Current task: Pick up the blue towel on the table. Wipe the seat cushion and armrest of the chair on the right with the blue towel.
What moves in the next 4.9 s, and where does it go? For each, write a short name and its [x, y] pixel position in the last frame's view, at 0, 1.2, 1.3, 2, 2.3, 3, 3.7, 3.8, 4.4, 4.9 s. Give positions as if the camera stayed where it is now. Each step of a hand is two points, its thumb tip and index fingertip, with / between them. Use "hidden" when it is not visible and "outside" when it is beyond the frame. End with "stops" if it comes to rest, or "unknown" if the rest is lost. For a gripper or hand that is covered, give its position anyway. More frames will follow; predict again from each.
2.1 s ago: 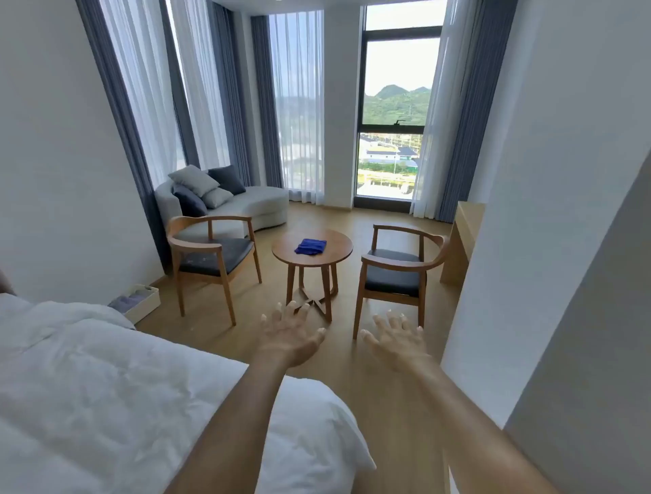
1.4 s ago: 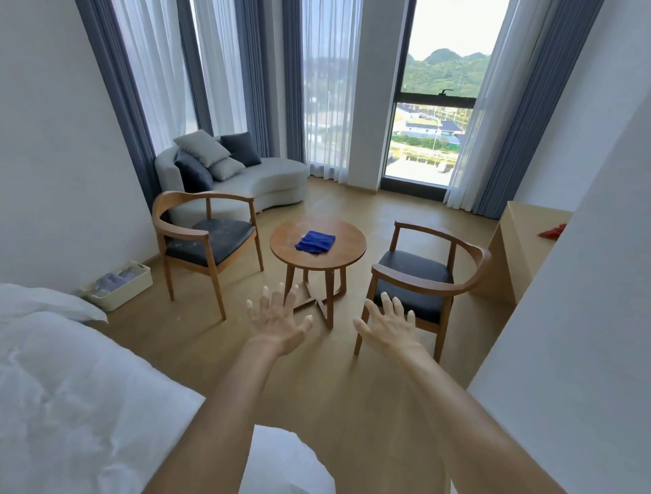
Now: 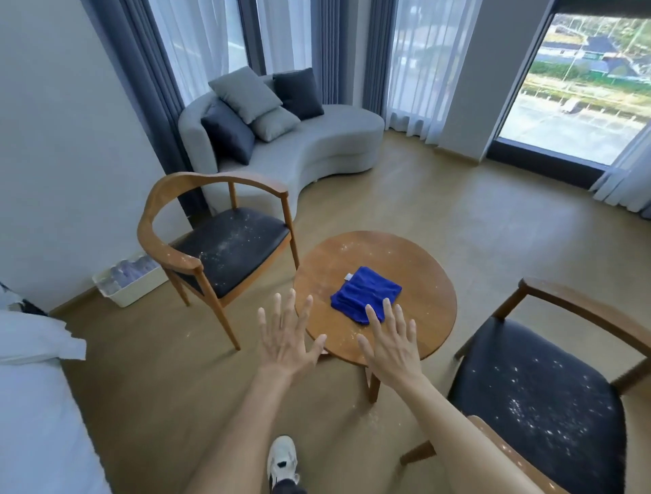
blue towel: [365, 295] [365, 295] [365, 295] [377, 269] [374, 271] [396, 265] [550, 381] [552, 384] [542, 362] [514, 349]
left hand: [322, 333]/[305, 291] [366, 267]/[376, 257] [366, 269]/[376, 262] [350, 271]/[355, 268] [350, 268]/[354, 264] [400, 257]/[407, 262] [553, 378]/[549, 365] [555, 378]/[552, 365] [530, 339]/[529, 335] [496, 339]/[494, 329]
right hand: [360, 333]/[370, 307] [390, 290]/[396, 278] [388, 299]/[393, 286] [379, 277]/[380, 281] [369, 282]/[376, 265] [397, 259]/[405, 260] [537, 378]/[574, 372] [535, 378]/[572, 368] [536, 366]/[557, 346] [495, 346]/[513, 339]

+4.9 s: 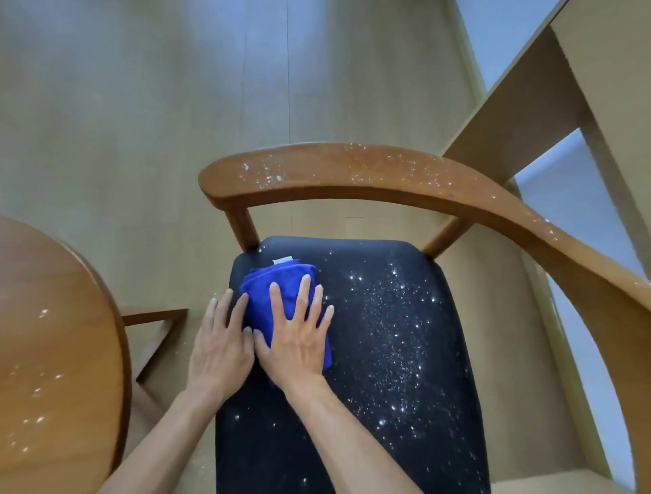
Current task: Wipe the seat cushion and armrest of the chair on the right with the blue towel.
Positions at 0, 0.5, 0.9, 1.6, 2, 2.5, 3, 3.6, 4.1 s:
blue towel: [286, 311] [321, 306] [435, 309] [411, 286] [284, 279] [420, 324] [409, 364] [258, 462] outside
left hand: [245, 323]/[240, 293] [279, 333]/[258, 305] [283, 331]/[266, 289] [290, 331]/[265, 285] [285, 342]/[264, 292] [286, 338]/[266, 291] [263, 340]/[263, 294] [236, 322]/[262, 300] [243, 320]/[264, 297]
right hand: [251, 337]/[278, 291] [323, 321]/[314, 288] [424, 316]/[439, 296] [396, 292]/[412, 270] [289, 303]/[276, 273] [390, 324]/[411, 304] [410, 378]/[406, 358] [274, 466]/[245, 467] outside

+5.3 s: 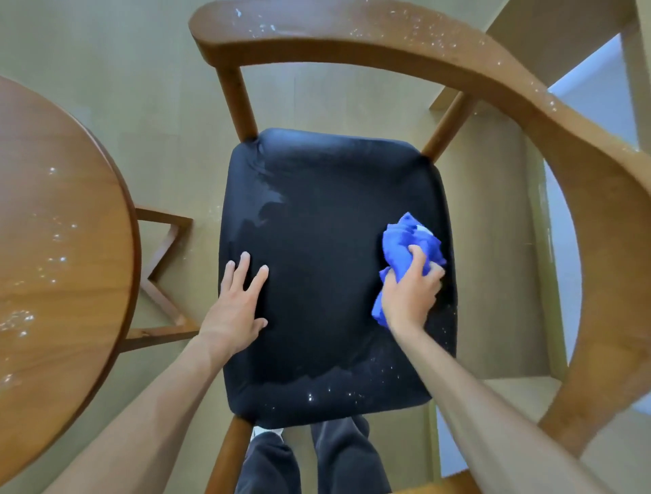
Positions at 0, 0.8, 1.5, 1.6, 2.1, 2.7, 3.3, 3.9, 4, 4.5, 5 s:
blue towel: [409, 265] [402, 291] [412, 270] [401, 270] [364, 252] [367, 235] [353, 274] [337, 289] [328, 283] [253, 207] [252, 170]
left hand: [266, 314]/[263, 260] [266, 313]/[262, 260] [266, 313]/[263, 260] [266, 313]/[263, 260] [269, 313]/[263, 261] [287, 267]/[277, 233] [287, 268]/[276, 234] [276, 303]/[270, 267] [276, 329]/[272, 292] [276, 330]/[272, 289] [276, 330]/[272, 285]
right hand: [391, 275]/[408, 251] [388, 294]/[417, 277] [407, 282]/[413, 249] [403, 278]/[405, 245] [367, 260]/[372, 229] [360, 235]/[357, 213] [362, 272]/[336, 268] [335, 295]/[315, 281] [323, 284]/[301, 273] [255, 213]/[236, 207] [256, 181]/[234, 164]

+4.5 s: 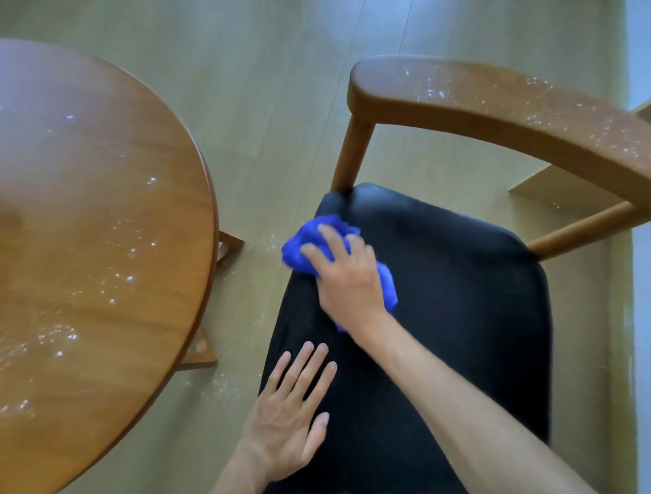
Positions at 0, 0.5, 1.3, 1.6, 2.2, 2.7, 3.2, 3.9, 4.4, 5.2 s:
blue towel: [336, 265] [342, 222] [416, 325] [421, 358] [397, 247] [422, 355] [460, 387] [377, 353] outside outside
left hand: [323, 416]/[329, 362] [322, 416]/[332, 359] [320, 415]/[330, 361] [359, 328]/[354, 288] [362, 311]/[355, 272] [362, 314]/[359, 273] [316, 358]/[330, 318] [277, 344]/[319, 314] [294, 344]/[321, 316] [297, 353]/[321, 317]
right hand: [336, 271]/[317, 259] [342, 235]/[326, 212] [417, 334]/[402, 306] [420, 363]/[409, 331] [395, 264]/[388, 235] [419, 370]/[414, 337] [451, 395]/[459, 362] [377, 371]/[367, 332] outside outside

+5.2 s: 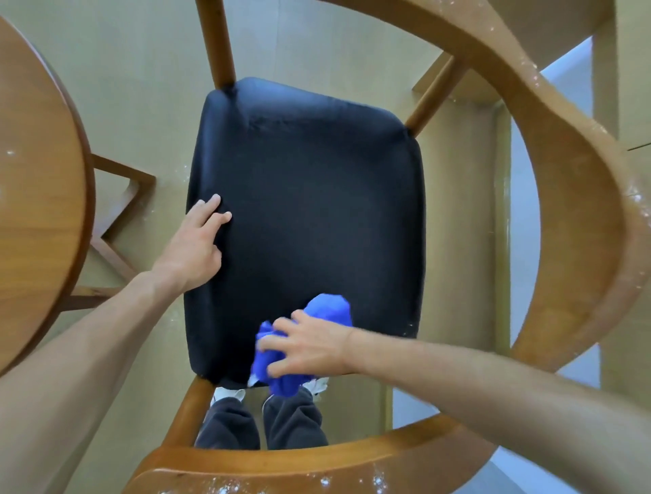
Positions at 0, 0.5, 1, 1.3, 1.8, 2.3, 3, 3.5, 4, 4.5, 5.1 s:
blue towel: [300, 342] [429, 258] [402, 333] [398, 299] [407, 315] [327, 202] [204, 155] [303, 192] [308, 265] hidden hidden
left hand: [208, 242]/[225, 210] [251, 267]/[233, 213] [280, 283]/[271, 203] [276, 285]/[270, 209] [280, 280]/[270, 201] [275, 248]/[269, 202] [264, 245]/[249, 213] [261, 241]/[252, 209] [267, 228]/[277, 164] unknown
right hand: [317, 371]/[290, 374] [440, 258]/[418, 246] [406, 325]/[436, 329] [410, 285]/[434, 299] [419, 300]/[439, 313] [303, 225]/[322, 196] [210, 165]/[190, 139] [303, 213]/[297, 181] [322, 263]/[329, 220] unknown

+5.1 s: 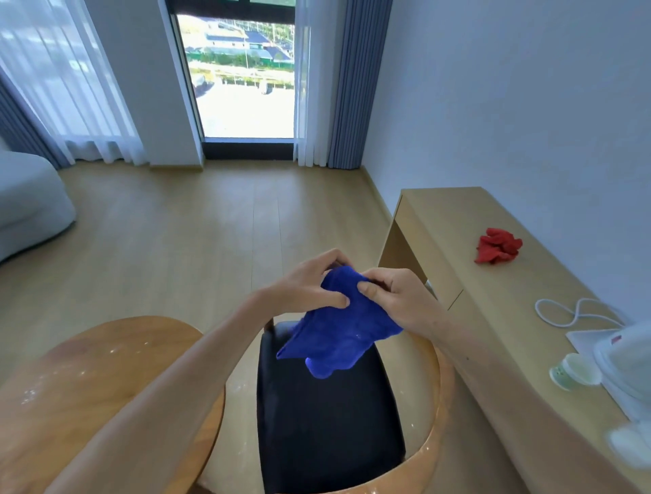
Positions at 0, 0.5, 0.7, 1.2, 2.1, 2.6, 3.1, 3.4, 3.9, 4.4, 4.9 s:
blue towel: [339, 322] [340, 292] [347, 294] [335, 300] [325, 278] [321, 276] [348, 279] [369, 290] [386, 262] [360, 279] [335, 321]
left hand: [349, 295]/[355, 276] [306, 259]/[304, 253] [320, 283]/[316, 275] [342, 264]/[355, 268] [301, 244]/[315, 242] [299, 241]/[309, 240] [329, 265]/[341, 240] [338, 289]/[348, 283] [325, 294]/[325, 288] [282, 263]/[283, 273] [288, 290]/[289, 296]
right hand: [359, 281]/[347, 285] [387, 264]/[386, 253] [373, 258]/[362, 248] [372, 313]/[358, 292] [364, 284]/[364, 264] [367, 259]/[370, 257] [355, 218]/[333, 218] [387, 194]/[374, 186] [430, 195]/[416, 189] [460, 237]/[451, 237] [401, 290]/[397, 292]

